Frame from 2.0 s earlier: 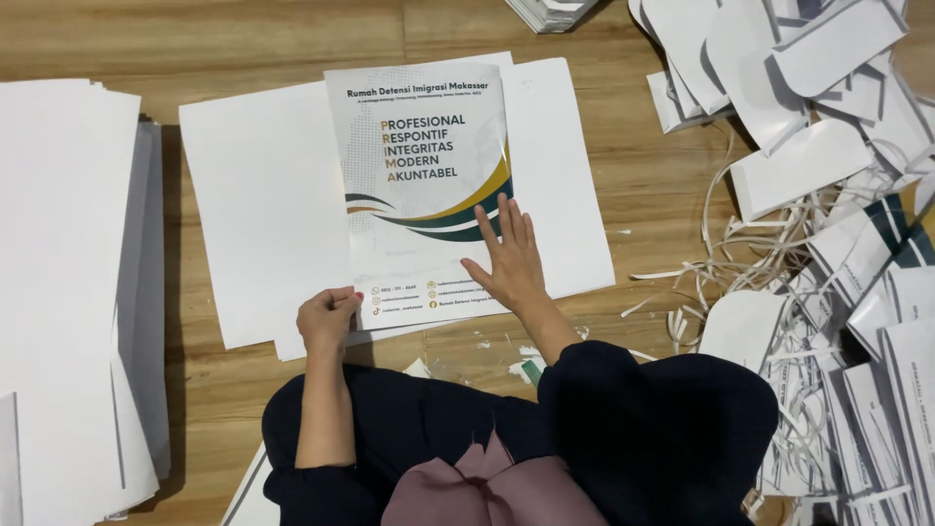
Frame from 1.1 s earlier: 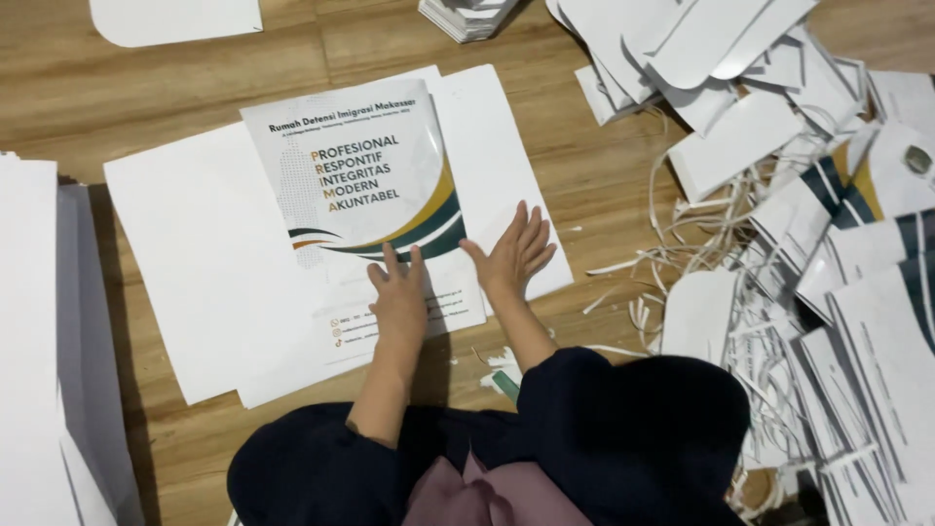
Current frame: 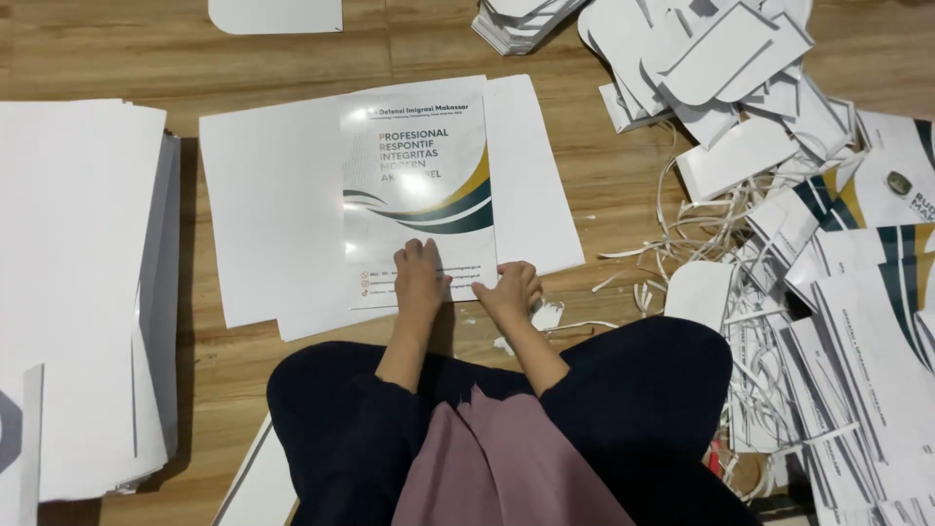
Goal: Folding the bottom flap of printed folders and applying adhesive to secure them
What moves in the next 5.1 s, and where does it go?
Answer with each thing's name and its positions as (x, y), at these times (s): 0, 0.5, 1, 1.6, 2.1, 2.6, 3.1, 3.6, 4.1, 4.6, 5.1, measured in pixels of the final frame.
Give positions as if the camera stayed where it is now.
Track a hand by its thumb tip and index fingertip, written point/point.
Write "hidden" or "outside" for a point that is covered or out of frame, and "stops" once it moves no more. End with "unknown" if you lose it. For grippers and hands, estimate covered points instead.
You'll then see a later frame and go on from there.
white pocket flap with rounded corner: hidden outside (3, 460) (381, 291) (450, 244) (433, 240) (431, 242) (431, 244) (407, 248) (426, 254) (423, 247)
short white adhesive backing strip: hidden hidden hidden hidden hidden hidden hidden (434, 313) (589, 215) hidden hidden
left hand: (451, 283)/(431, 245) (170, 326)/(76, 307) (95, 432)/(66, 440) (398, 318)/(394, 314) (434, 303)/(433, 303) (432, 303)/(429, 300) (431, 302)/(429, 299) (433, 303)/(430, 299) (415, 296)/(414, 296) (430, 306)/(430, 307) (428, 303)/(428, 302)

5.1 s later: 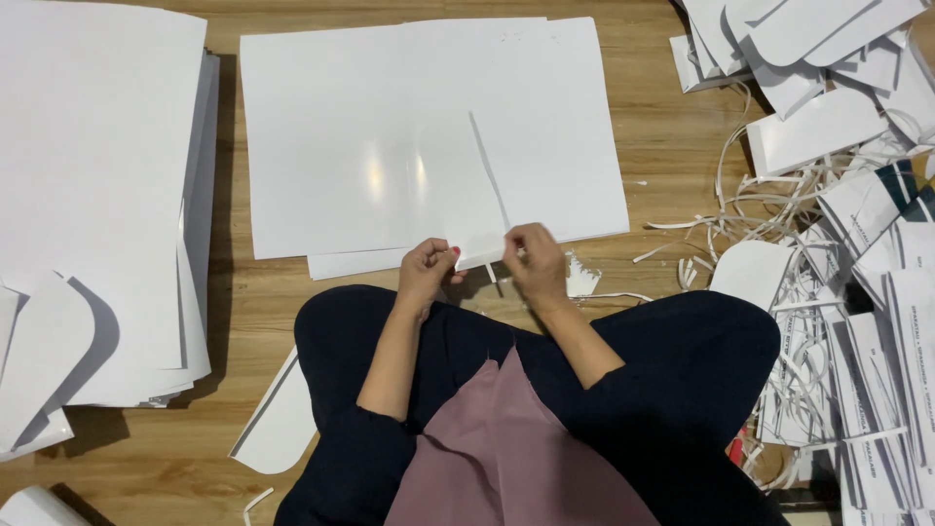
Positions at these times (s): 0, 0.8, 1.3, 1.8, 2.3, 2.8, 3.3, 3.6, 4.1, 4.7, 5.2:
white pocket flap with rounded corner: (460, 190) (464, 182) (461, 187) (474, 193) (458, 187) (476, 192) (463, 192) (464, 191) (458, 197) (458, 196) (441, 200)
right hand: (503, 246)/(503, 245) (497, 264)/(505, 261) (572, 225)/(567, 217) (482, 273)/(484, 270) (491, 264)/(490, 260) (481, 271)/(484, 269) (480, 269)/(482, 267) (479, 271)/(480, 270) (480, 269)/(482, 267) stops

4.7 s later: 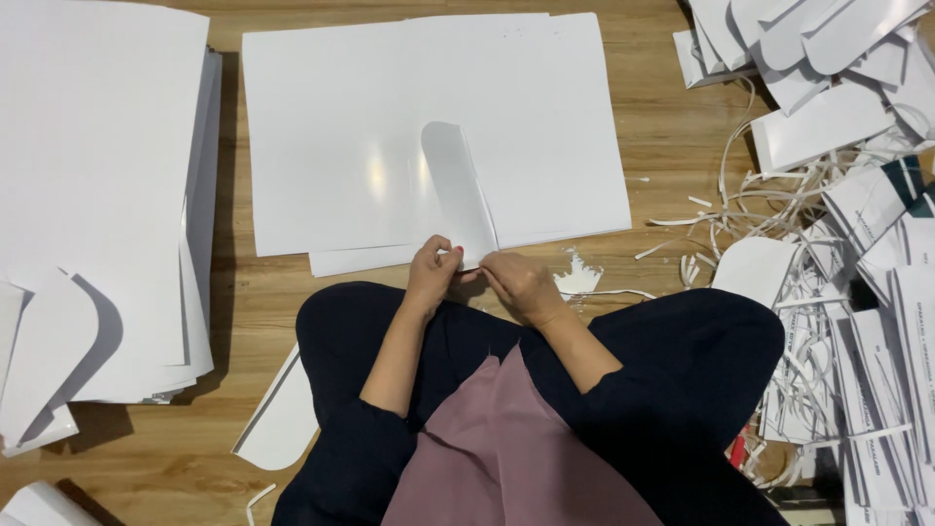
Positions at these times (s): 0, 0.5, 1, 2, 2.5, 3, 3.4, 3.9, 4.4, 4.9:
white pocket flap with rounded corner: (457, 193) (441, 197) (458, 189) (478, 202) (477, 202) (480, 208) (476, 212) (471, 204) (468, 212) (467, 216)
left hand: (461, 250)/(455, 252) (461, 254)/(454, 257) (464, 256)/(457, 255) (474, 266)/(466, 267) (468, 271)/(464, 273) (470, 268)/(469, 272) (464, 266)/(462, 271) (471, 271)/(465, 277) stops
right hand: (479, 268)/(482, 265) (484, 263)/(488, 262) (500, 261)/(503, 259) (490, 282)/(490, 274) (491, 285)/(493, 283) (495, 277)/(500, 274) (489, 287)/(491, 285) (494, 275)/(501, 274) (489, 285)/(492, 283) (491, 285)/(493, 281)

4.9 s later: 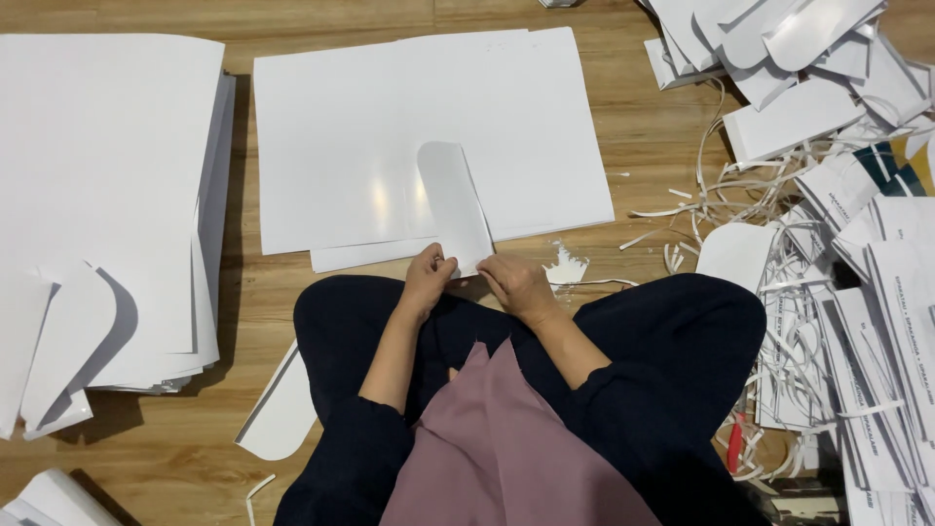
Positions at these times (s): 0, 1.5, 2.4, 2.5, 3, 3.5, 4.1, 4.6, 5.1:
white pocket flap with rounded corner: (454, 207) (446, 206) (457, 198) (456, 198) (440, 207) (455, 208) (457, 210) (464, 193) (492, 212)
long thin white adhesive backing strip: hidden hidden hidden hidden hidden hidden hidden (521, 246) (560, 222)
left hand: (456, 263)/(452, 267) (453, 258)/(450, 262) (453, 259)/(451, 261) (453, 258)/(452, 261) (453, 255)/(454, 249) (461, 260)/(464, 249) (451, 262)/(454, 249) (456, 261)/(459, 257) (444, 257)/(447, 258)
right hand: (478, 271)/(480, 268) (486, 261)/(483, 255) (477, 266)/(479, 264) (477, 265)/(480, 264) (478, 260)/(479, 257) (479, 272)/(483, 268) (518, 246)/(517, 244) (546, 231)/(546, 230) (619, 218)/(617, 224)

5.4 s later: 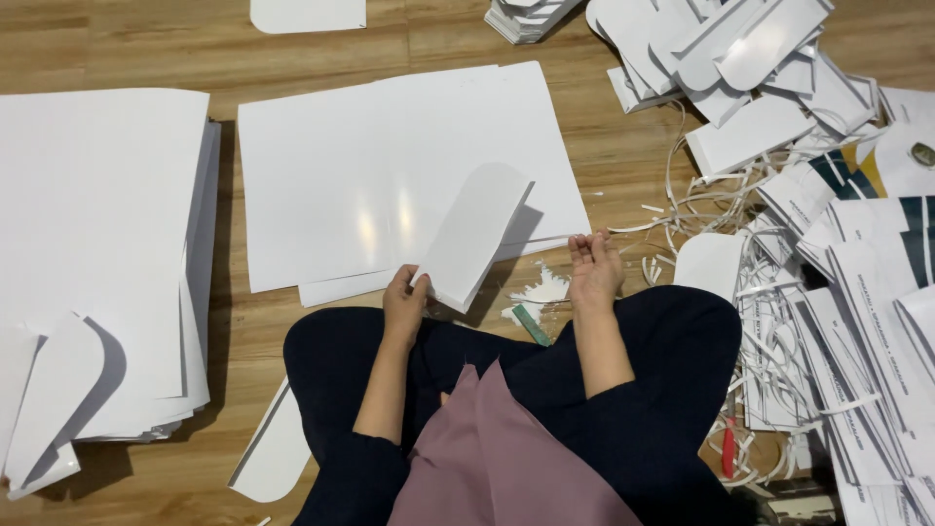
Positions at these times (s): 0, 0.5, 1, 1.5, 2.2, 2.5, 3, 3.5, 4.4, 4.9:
white pocket flap with rounded corner: (473, 237) (466, 239) (460, 232) (451, 228) (451, 231) (461, 230) (432, 202) (441, 221) (646, 86) (698, 20)
long thin white adhesive backing strip: (549, 238) (558, 236) (566, 222) (558, 220) (552, 231) hidden hidden hidden hidden hidden
left hand: (425, 282)/(429, 280) (417, 279)/(419, 274) (410, 276)/(412, 271) (411, 274)/(413, 269) (411, 274)/(414, 269) (406, 273)/(406, 269) (412, 269)/(408, 265) (442, 255)/(438, 254) (521, 261)/(501, 223) (314, 279)/(256, 277)
right hand: (599, 236)/(595, 233) (615, 243)/(616, 235) (632, 240)/(639, 233) (614, 239)/(619, 232) (601, 243)/(604, 237) (754, 191)/(765, 189) (539, 266)/(539, 257) (494, 246)/(497, 245) (667, 165)/(664, 175) (679, 85)/(677, 94)

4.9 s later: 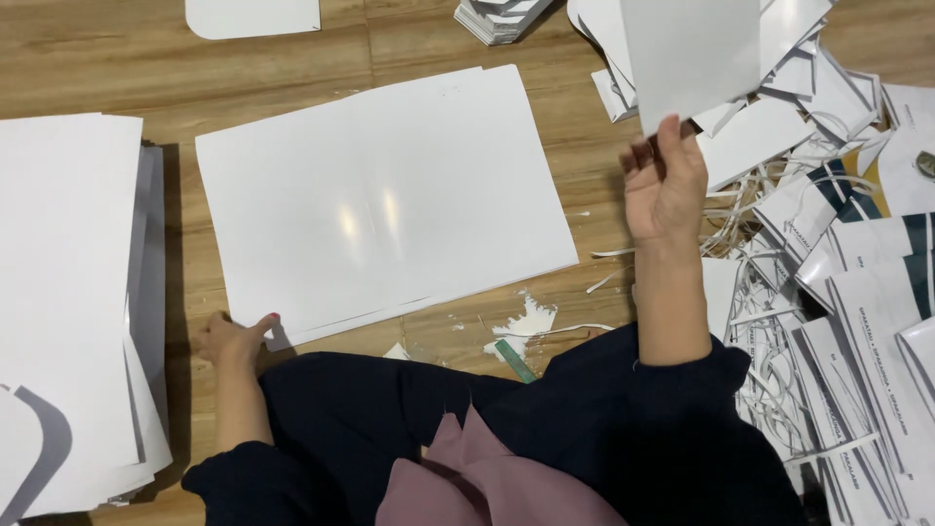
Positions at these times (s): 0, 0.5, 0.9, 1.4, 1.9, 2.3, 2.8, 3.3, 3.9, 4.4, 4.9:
white pocket flap with rounded corner: (694, 44) (672, 42) (478, 85) (449, 250) (449, 254) (448, 242) (451, 240) (479, 237) (493, 245) stops
left hand: (278, 317)/(215, 317) (298, 315)/(247, 294) (292, 267)/(275, 255) (375, 285)/(373, 281) (389, 296)/(379, 291) (386, 290)/(377, 285) (392, 290)/(383, 284) (417, 281)/(408, 275) (430, 279)/(425, 274) stops
right hand: (672, 118)/(669, 125) (668, 48)/(671, 60) (577, 154)/(586, 157) (529, 246)/(535, 242) (528, 244)/(533, 239) (528, 237)/(534, 231) (528, 231)/(534, 228) (552, 236)/(555, 236) (565, 244)/(565, 245) stops

